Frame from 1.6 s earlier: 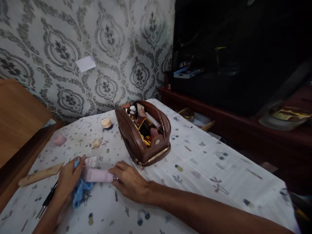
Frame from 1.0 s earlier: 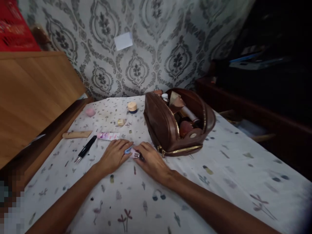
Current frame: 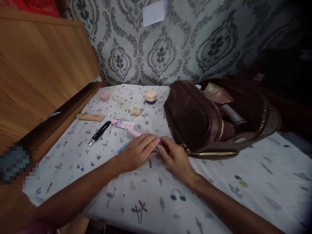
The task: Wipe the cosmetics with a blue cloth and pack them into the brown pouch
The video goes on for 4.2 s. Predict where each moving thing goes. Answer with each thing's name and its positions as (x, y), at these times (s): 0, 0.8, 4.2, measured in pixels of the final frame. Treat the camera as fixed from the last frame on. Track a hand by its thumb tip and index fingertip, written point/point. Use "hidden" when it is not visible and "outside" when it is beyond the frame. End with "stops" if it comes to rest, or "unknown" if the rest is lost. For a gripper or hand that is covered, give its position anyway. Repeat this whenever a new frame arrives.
blue cloth: (123, 148) (133, 137) (138, 143)
pale pink tube with silver cap: (137, 135) (149, 139) (161, 139)
left hand: (155, 150)/(159, 139) (138, 134)/(138, 129) (136, 143)/(147, 130)
right hand: (156, 143)/(154, 144) (155, 145)/(154, 138) (160, 138)/(162, 142)

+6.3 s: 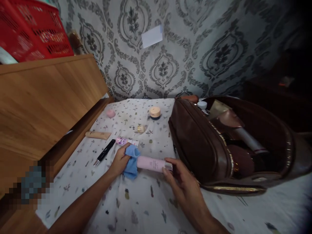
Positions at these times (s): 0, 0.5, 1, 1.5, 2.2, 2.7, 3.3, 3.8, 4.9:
blue cloth: (131, 162) (131, 161) (128, 154) (146, 130) (211, 133) (203, 133) stops
pale pink tube with silver cap: (153, 164) (151, 164) (141, 165) (153, 163) outside (235, 138) (202, 125) (206, 135) (198, 128)
left hand: (134, 153)/(134, 153) (132, 153)/(133, 154) (132, 147)/(130, 143) (156, 122)/(154, 118) (214, 115)/(238, 124) (203, 117)/(224, 124) (199, 118)/(212, 126) stops
right hand: (165, 168)/(163, 161) (166, 167)/(163, 162) (158, 183)/(157, 172) (204, 213)/(189, 197) unknown

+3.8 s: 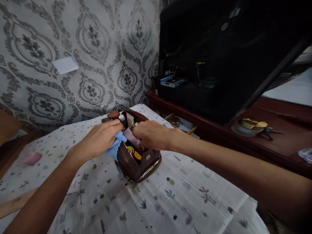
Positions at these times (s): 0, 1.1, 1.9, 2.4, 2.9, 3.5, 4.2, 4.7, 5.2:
blue cloth: (116, 145) (116, 145) (76, 167) (70, 196) (76, 183) (93, 198) (93, 194) (91, 196) (92, 201)
small pale yellow jar: (80, 159) (80, 159) (80, 159) (80, 159) (90, 168) (104, 181) (101, 187) (98, 191) (99, 179)
left hand: (110, 135)/(119, 136) (109, 135)/(121, 135) (72, 156)/(83, 141) (61, 194)/(76, 179) (74, 168)/(82, 152) (97, 193)/(102, 184) (102, 184)/(100, 183) (100, 182)/(95, 184) (99, 186)/(98, 176)
right hand: (139, 139)/(134, 136) (137, 144)/(135, 144) unknown

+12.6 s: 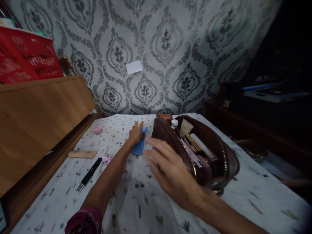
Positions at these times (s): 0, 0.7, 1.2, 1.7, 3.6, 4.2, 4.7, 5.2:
blue cloth: (140, 144) (134, 144) (138, 151) (130, 172) (141, 180) (139, 176) (137, 182) (134, 182)
navy and peach round jar: hidden (140, 139) (145, 151) (143, 171) hidden hidden (149, 184) (142, 183)
left hand: (142, 131)/(143, 122) (135, 129)/(137, 133) (143, 146)/(145, 147) (139, 174)/(142, 158) (141, 175)/(141, 173) (138, 173)/(141, 169) (140, 175)/(139, 176) (137, 175)/(133, 181)
right hand: (150, 158)/(141, 155) (145, 175)/(139, 171) (149, 175)/(148, 155) (142, 179)/(143, 159) unknown

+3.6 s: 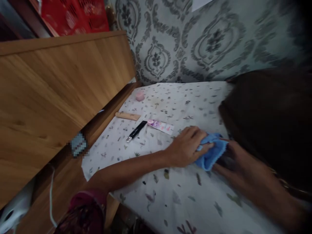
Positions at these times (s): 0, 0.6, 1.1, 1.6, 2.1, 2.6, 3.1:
blue cloth: (211, 151) (206, 146) (206, 151) (201, 149) (200, 148) stops
navy and peach round jar: hidden hidden (222, 159) (210, 155) stops
left hand: (212, 144)/(208, 144) (208, 141)/(210, 139) (214, 144)/(207, 146) (209, 142)/(199, 148) (208, 144)/(196, 148) (209, 144)/(196, 148) (212, 142)/(194, 146)

